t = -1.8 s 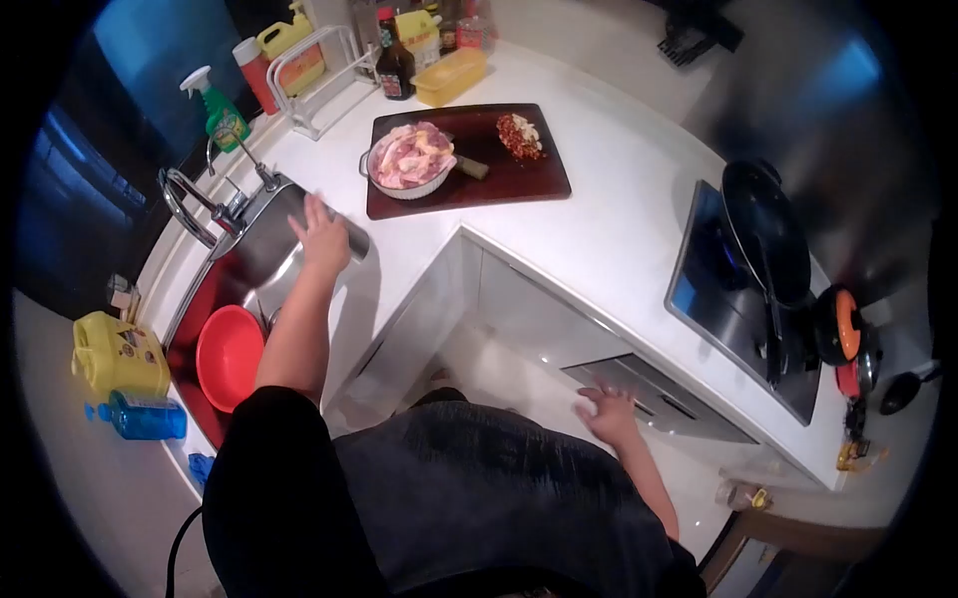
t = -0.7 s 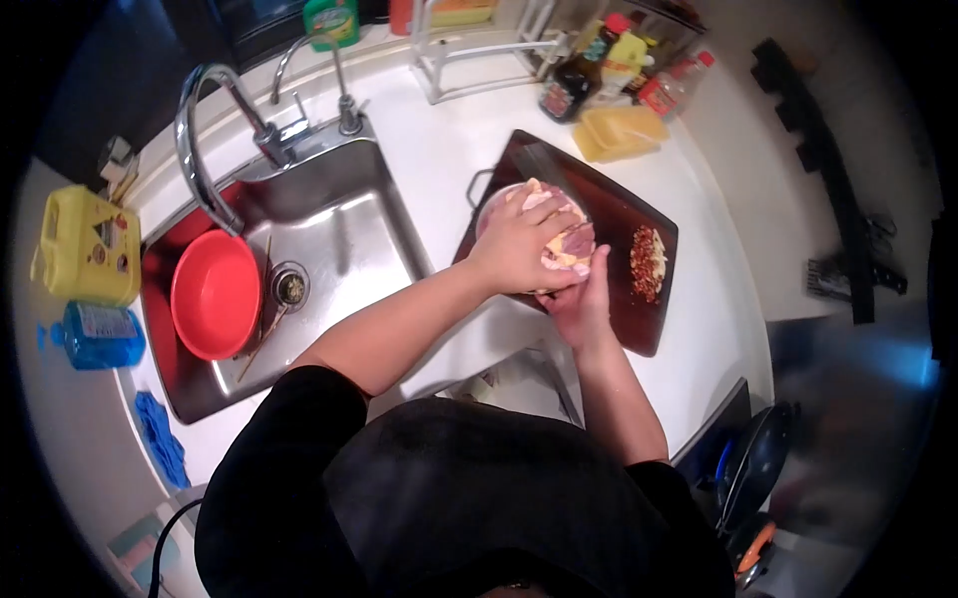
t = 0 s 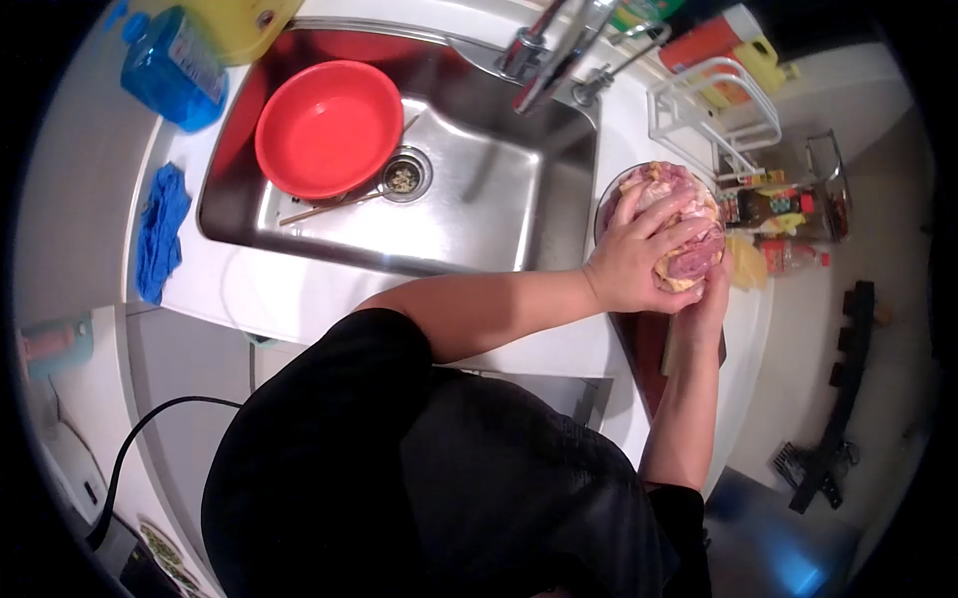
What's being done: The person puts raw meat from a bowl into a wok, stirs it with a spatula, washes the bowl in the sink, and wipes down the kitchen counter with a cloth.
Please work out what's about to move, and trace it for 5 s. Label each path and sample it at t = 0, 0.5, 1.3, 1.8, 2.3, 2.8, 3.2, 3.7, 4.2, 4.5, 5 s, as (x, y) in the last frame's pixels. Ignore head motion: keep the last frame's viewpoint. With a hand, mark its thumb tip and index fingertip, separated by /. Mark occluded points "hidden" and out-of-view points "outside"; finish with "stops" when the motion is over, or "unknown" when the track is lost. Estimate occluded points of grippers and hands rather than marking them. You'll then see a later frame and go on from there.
white bowl: (659, 226) (639, 189) (637, 172) (649, 249) (681, 444) (671, 469) (636, 463) (649, 475) stops
raw meat pieces: (671, 226) (648, 192) (637, 175) (655, 248) (684, 446) (674, 470) (640, 466) (654, 476) stops
left hand: (687, 293)/(702, 224) (674, 274)/(671, 179) (659, 245)/(651, 148) (674, 224)/(684, 178) (542, 257)/(557, 237) (686, 454)/(674, 441) (639, 462)/(633, 449) (649, 471)/(644, 460) (643, 428)/(641, 420) (646, 380)/(644, 377) (556, 230)/(559, 230)
right hand: (713, 255)/(707, 228) (703, 222)/(712, 186) (682, 195)/(709, 167) (684, 279)/(663, 245) (691, 462)/(694, 430) (680, 496)/(684, 465) outside outside outside outside outside

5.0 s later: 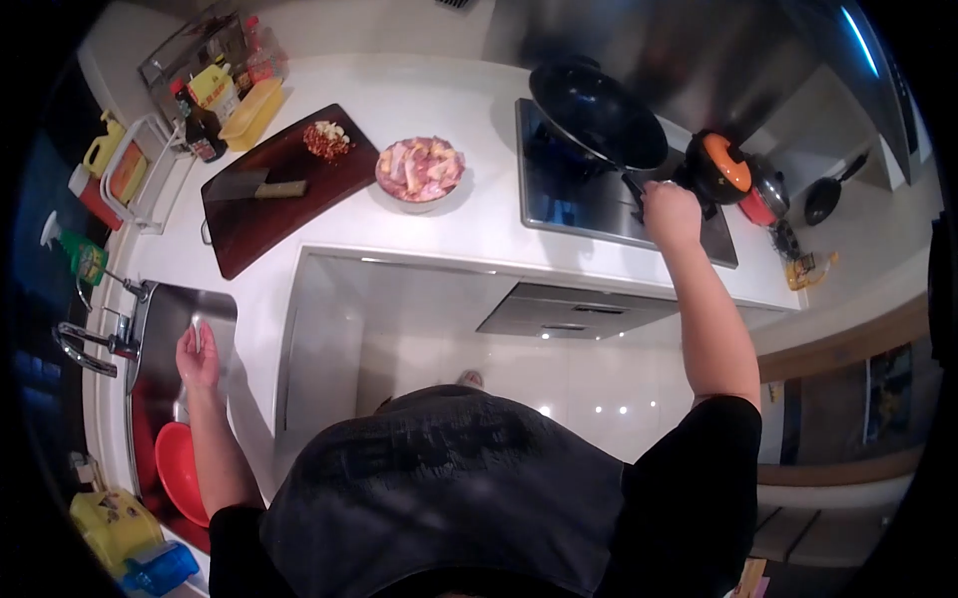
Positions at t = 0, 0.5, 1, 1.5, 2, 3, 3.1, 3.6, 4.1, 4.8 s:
spatula: (627, 178) (628, 174) (629, 170) (629, 167) (629, 167) (629, 167) (629, 167) (629, 167) (629, 167) (654, 121)
blue cloth: outside outside (257, 589) (497, 301) (623, 191) outside outside hidden hidden hidden
left hand: (187, 332)/(192, 326) (199, 469)/(196, 465) (235, 574)/(229, 575) (454, 340)/(453, 283) (430, 336)/(415, 306) (241, 546)/(212, 542) (247, 480)/(221, 459) (385, 220)/(382, 212) (405, 191)/(410, 185) (409, 190)/(416, 181)
right hand: (656, 199)/(654, 198) (343, 366)/(325, 343) (285, 417)/(268, 406) (487, 288)/(475, 276) (575, 211)/(584, 206) (394, 398)/(384, 389) (401, 407)/(392, 398) (597, 364)/(597, 361) (676, 209)/(671, 180) (680, 126)/(678, 116)

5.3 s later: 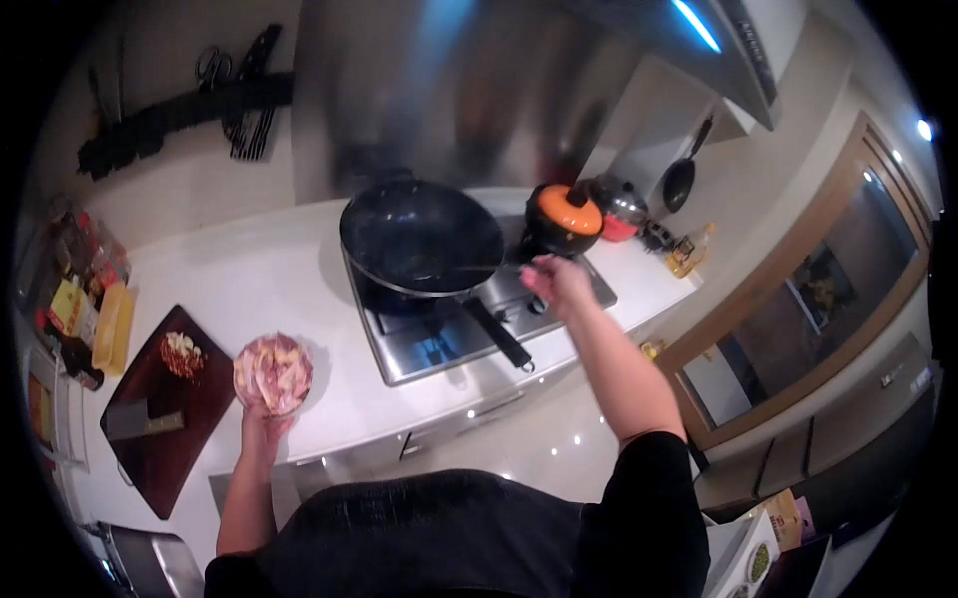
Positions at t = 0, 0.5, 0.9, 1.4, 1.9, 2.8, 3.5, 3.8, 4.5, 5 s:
spatula: (486, 269) (499, 248) (484, 267) (458, 297) (440, 291) (433, 290) (439, 293) (438, 293) (445, 294) (462, 294)
left hand: (261, 398)/(269, 386) (261, 400)/(267, 392) (256, 397)/(269, 389) (265, 416)/(279, 391) (272, 417)/(289, 397) (265, 404)/(275, 385) (269, 408)/(277, 386) stops
right hand: (547, 258)/(540, 259) (555, 238)/(550, 238) (529, 294)/(523, 280) (486, 322)/(480, 306) (456, 331)/(447, 312) (451, 324)/(441, 311) (456, 327)/(449, 313) (458, 327)/(452, 314) (459, 330)/(453, 315) (477, 335)/(469, 323)

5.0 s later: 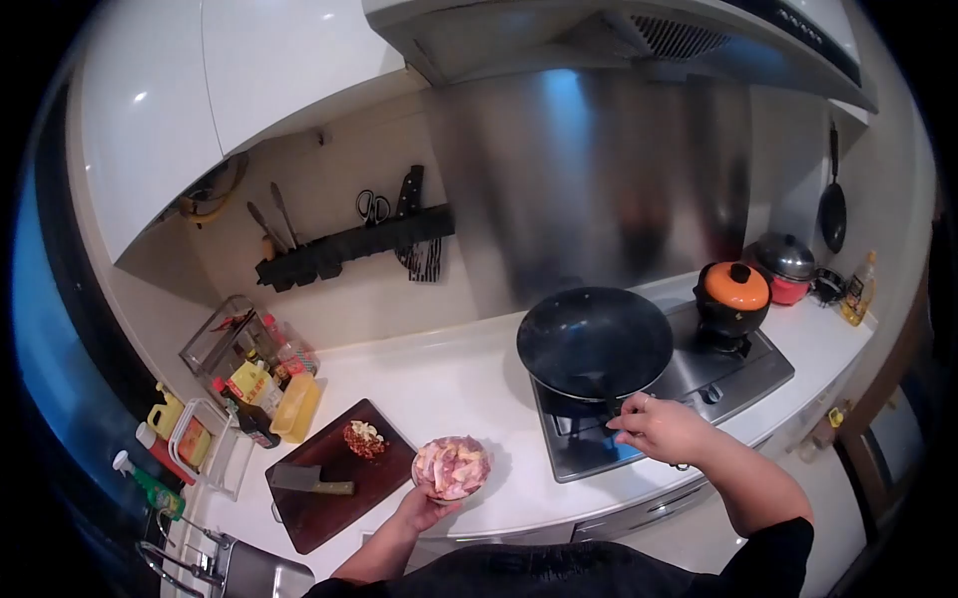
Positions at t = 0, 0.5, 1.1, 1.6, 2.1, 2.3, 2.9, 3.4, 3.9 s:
white bowl: (451, 469) (452, 470) (450, 469) (452, 468) (452, 469) (450, 468) (451, 468) (457, 465) (512, 355)
raw meat pieces: (451, 466) (449, 467) (447, 466) (450, 463) (450, 463) (449, 463) (449, 463) (455, 459) (510, 349)
spatula: (614, 401) (621, 398) (622, 405) (620, 402) (622, 403) (622, 405) (623, 406) (635, 405) (665, 393)
left hand: (438, 493)/(450, 475) (439, 491)/(448, 477) (439, 491)/(450, 475) (430, 486)/(448, 476) (437, 488)/(452, 477) (435, 490)/(449, 475) (435, 489)/(446, 473) (437, 483)/(452, 464) (487, 358)/(498, 359)
right hand: (621, 440)/(616, 428) (631, 440)/(627, 427) (629, 442)/(626, 430) (626, 440)/(625, 431) (624, 444)/(620, 431) (625, 446)/(620, 433) (621, 446)/(618, 433) (640, 433)/(634, 423) (696, 401)/(687, 391)

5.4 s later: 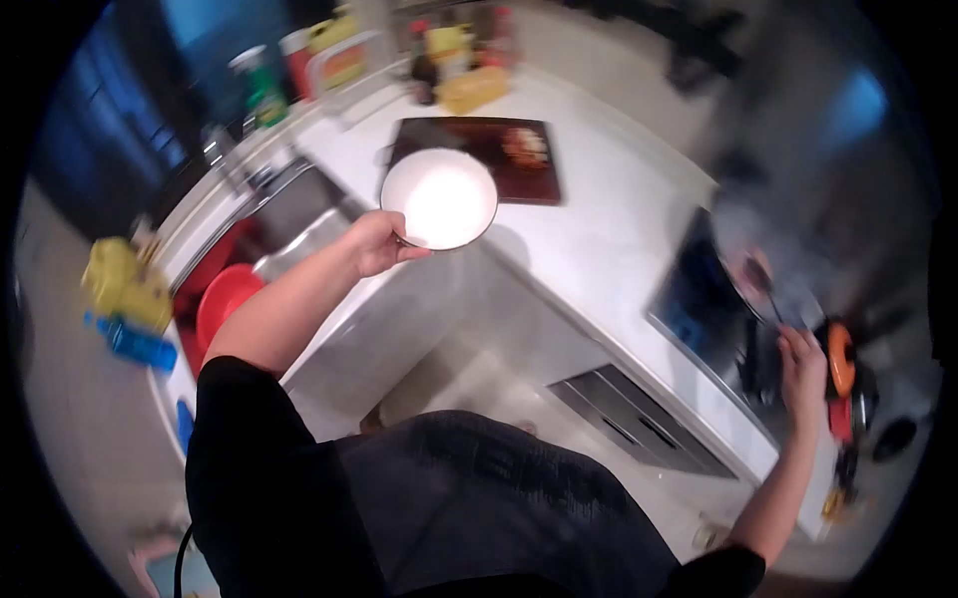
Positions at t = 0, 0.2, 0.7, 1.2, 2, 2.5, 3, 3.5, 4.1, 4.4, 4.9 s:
white bowl: (439, 199) (301, 242) (305, 259) (313, 260) stops
raw meat pieces: (753, 277) (753, 277) (753, 277) (748, 265) (739, 244) (752, 260) (737, 260) (743, 245) (740, 244) (753, 252) (740, 256)
spatula: (772, 303) (759, 288) (764, 274) (752, 264) (789, 245) (850, 264) (791, 301) (817, 263) (780, 279) (811, 283) (788, 292)
chrome faucet handle: hidden (265, 169) (265, 169) (265, 169) (285, 164) (291, 160) stops
left hand: (409, 228)/(423, 214) (295, 271)/(305, 258) (303, 271)/(308, 282) (305, 222)/(289, 217) (344, 173)/(336, 146) (717, 323)/(710, 313) (755, 366)/(746, 373) (751, 365)/(742, 371) (745, 369)/(740, 372) stops
right hand: (784, 338)/(784, 326) (782, 310)/(780, 299) (787, 291)/(786, 283) (772, 281)/(771, 275) (809, 242)/(808, 246) (886, 258)/(880, 256) (829, 327)/(823, 321) (851, 284)/(844, 280) (815, 316)/(811, 310) (856, 302)/(850, 297) (828, 325)/(823, 319)

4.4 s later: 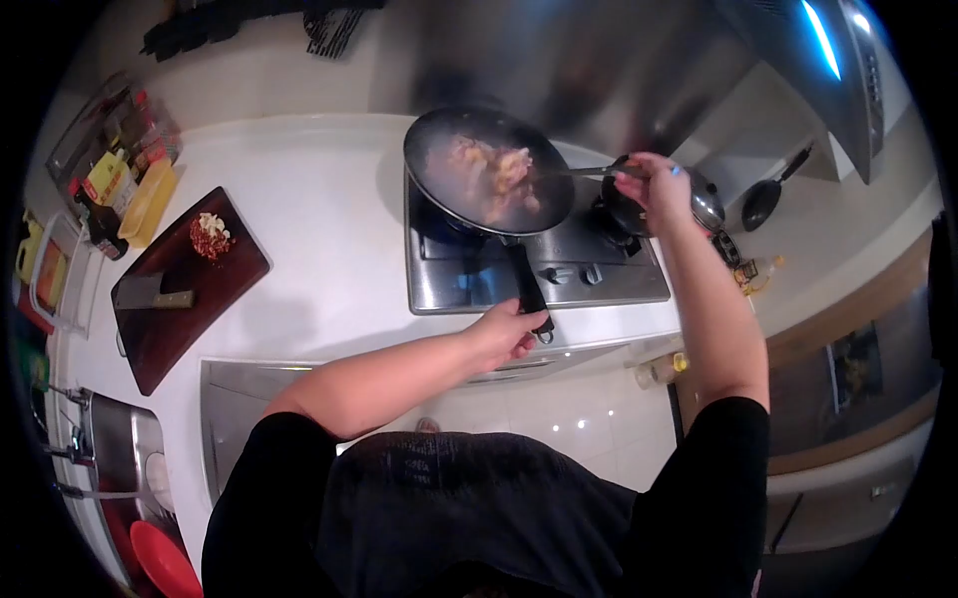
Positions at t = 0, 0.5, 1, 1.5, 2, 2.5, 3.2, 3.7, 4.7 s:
raw meat pieces: (486, 175) (480, 178) (473, 180) (480, 166) (491, 172) (494, 169) (522, 184) (455, 205) (455, 205)
spatula: (573, 172) (552, 185) (540, 184) (500, 182) (506, 215) (530, 186) (555, 224) hidden hidden
blue cloth: outside outside outside outside outside outside outside outside (163, 458)
black wok: (488, 170) (491, 168) (491, 169) (489, 169) (492, 170) (496, 170) (515, 178) (461, 198) (461, 198)
left hand: (545, 314)/(544, 317) (544, 317)/(542, 320) (546, 317)/(547, 321) (545, 315)/(546, 320) (542, 314)/(539, 317) (545, 312)/(543, 314) (544, 313)/(543, 314) (308, 453)/(306, 422) (175, 462)/(167, 439)
right hand: (644, 161)/(633, 158) (619, 189)/(609, 185) (623, 214)/(610, 199) (542, 222)/(531, 209) (548, 267)/(533, 256) (565, 235)/(550, 221) (600, 283)/(582, 267) (601, 450)/(586, 455) (349, 538)/(332, 525)

